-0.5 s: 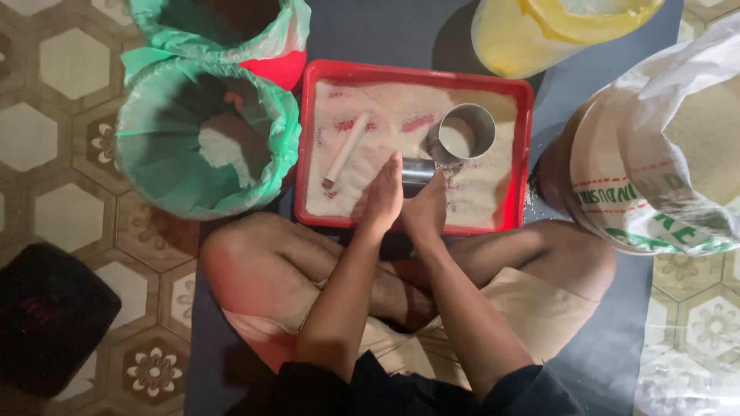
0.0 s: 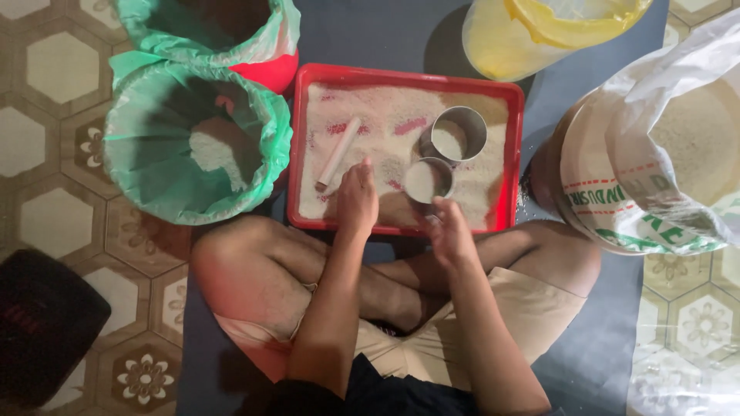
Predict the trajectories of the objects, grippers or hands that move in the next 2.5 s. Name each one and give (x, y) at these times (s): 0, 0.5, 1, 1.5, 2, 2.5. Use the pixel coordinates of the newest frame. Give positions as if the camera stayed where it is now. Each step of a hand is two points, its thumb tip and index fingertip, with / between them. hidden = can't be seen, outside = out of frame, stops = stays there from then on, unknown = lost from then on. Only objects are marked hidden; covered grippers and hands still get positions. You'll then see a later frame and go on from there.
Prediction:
small steel cup: (428, 183) (506, 126) (512, 164) (471, 206) (422, 195) (500, 179)
left hand: (369, 163)/(370, 169) (382, 182)/(358, 191) (372, 182)/(349, 192) (378, 182)/(351, 189) (404, 177)/(403, 188) (385, 175)/(386, 171)
right hand: (438, 198)/(436, 197) (476, 159)/(542, 116) (482, 200)/(541, 154) (447, 223)/(499, 188) (405, 210)/(452, 182) (478, 199)/(533, 180)

